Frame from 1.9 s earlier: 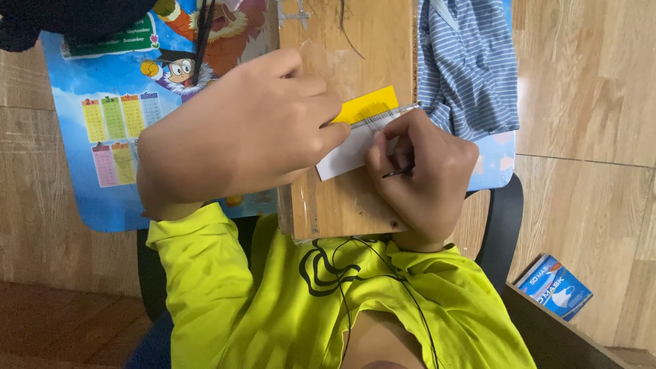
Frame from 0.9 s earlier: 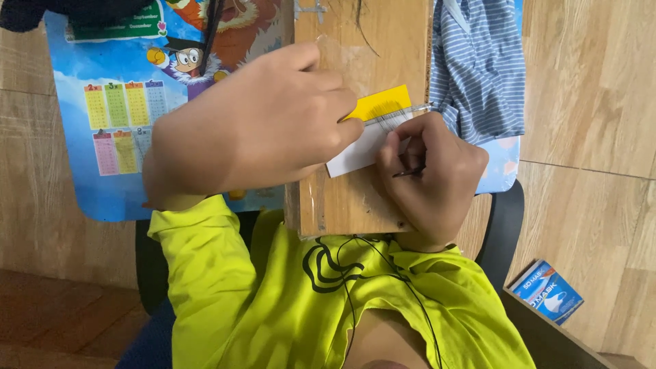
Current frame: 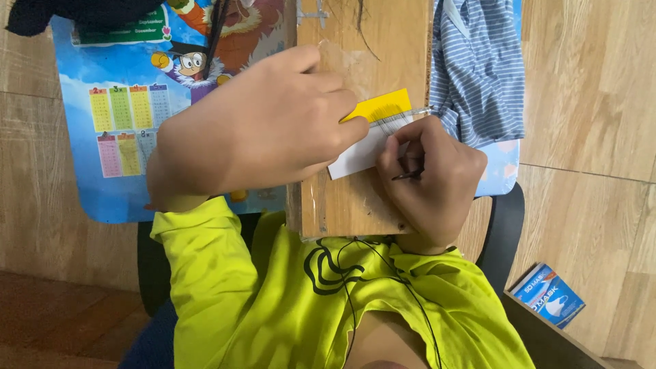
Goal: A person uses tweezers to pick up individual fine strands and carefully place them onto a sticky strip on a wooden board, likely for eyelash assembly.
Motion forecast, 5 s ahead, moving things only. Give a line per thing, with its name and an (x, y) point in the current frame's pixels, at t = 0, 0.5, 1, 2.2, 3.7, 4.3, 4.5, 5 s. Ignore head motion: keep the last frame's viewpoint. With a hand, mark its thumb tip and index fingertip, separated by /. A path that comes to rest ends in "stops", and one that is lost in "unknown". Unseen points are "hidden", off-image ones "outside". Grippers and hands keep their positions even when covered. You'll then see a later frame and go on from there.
left hand: (333, 128)/(325, 135) (333, 132)/(323, 135) (336, 135)/(326, 133) (325, 124)/(325, 129) (334, 124)/(331, 129) (331, 145)/(354, 122) (334, 140)/(351, 125) (336, 132)/(347, 136)

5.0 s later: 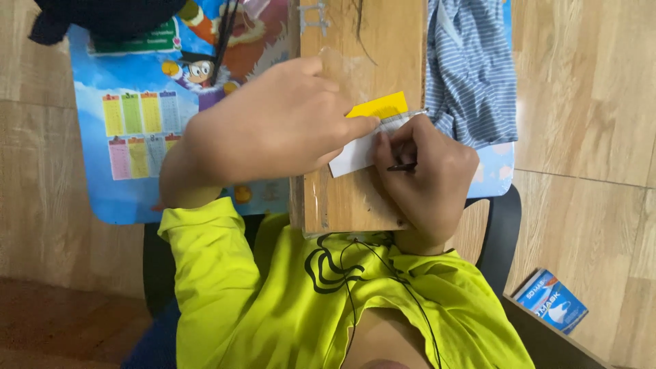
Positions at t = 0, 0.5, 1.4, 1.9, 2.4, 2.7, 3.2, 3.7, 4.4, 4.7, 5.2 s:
black tweezers: (408, 167) (440, 162) (475, 107) (473, 61) (532, 64) (533, 70) (493, 68) (458, 41) (484, 59) (488, 62) (489, 67)
left hand: (338, 130)/(348, 133) (355, 138)/(350, 136) (346, 105)/(344, 84) (333, 74)/(357, 68) (334, 72)/(372, 59) (340, 71)/(374, 51) (353, 45)/(366, 28) (350, 67)/(326, 68) (368, 92)/(360, 76) (378, 88)/(366, 65) (378, 79)/(384, 61)
right hand: (386, 135)/(400, 153) (419, 124)/(432, 147) (427, 65)/(457, 86) (404, 25)/(438, 38) (473, 12)/(496, 35) (476, 18)/(502, 42) (445, 57)/(418, 47) (436, 58)/(393, 48) (457, 65)/(413, 46) (452, 60)/(417, 42) (456, 65)/(424, 56)

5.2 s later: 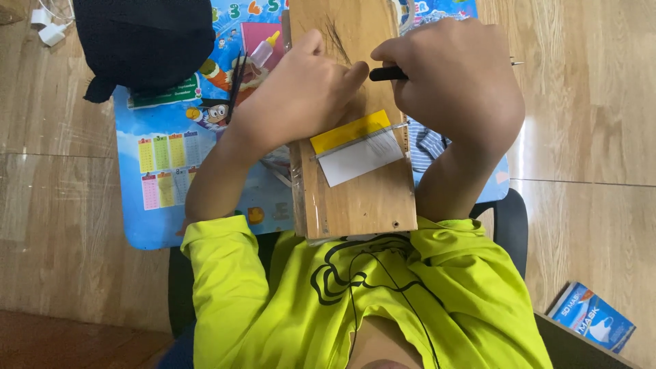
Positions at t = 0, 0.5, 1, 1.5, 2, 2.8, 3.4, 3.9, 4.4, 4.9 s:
black tweezers: (444, 69) (444, 68) (445, 71) (469, 63) (510, 65) (468, 81) (472, 76) (468, 72) (445, 68) (377, 55)
left hand: (355, 91)/(357, 76) (345, 89)/(349, 77) (348, 97)/(332, 86) (330, 98)/(324, 92) (326, 78)/(351, 70) (339, 77)/(347, 78) (326, 61)/(344, 74) (338, 102)/(321, 98) (327, 75)/(328, 69) (356, 53)/(322, 30)
right hand: (416, 70)/(390, 68) (419, 66)/(401, 67) (402, 64)/(396, 54) (445, 54)/(424, 32) (479, 53)/(474, 27) (449, 65)/(438, 65) (455, 68)/(439, 68) (449, 64)/(435, 66) (419, 60)/(403, 56) (335, 45)/outside

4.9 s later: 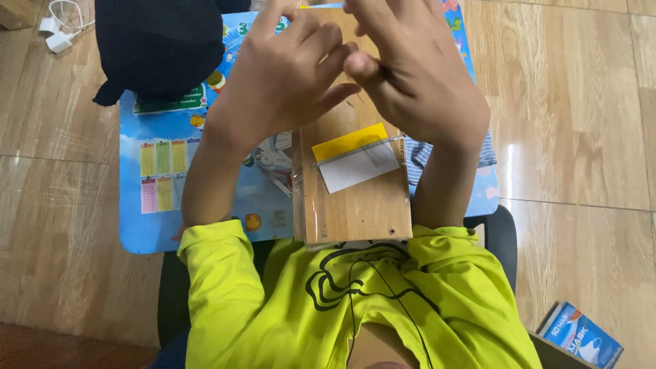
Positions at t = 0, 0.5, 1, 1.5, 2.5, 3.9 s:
black tweezers: (387, 72) (379, 58) (451, 65) (413, 28) (377, 68) (374, 70)
left hand: (363, 72)/(334, 51) (342, 41)/(334, 33) (355, 40)/(347, 19) (345, 67)/(326, 68) (325, 84)/(321, 80) (337, 84)/(337, 65)
right hand: (354, 60)/(347, 20) (335, 48)/outside (379, 47)/(351, 17) outside/(411, 13) (399, 69)/(350, 77) (400, 71)/(357, 78)

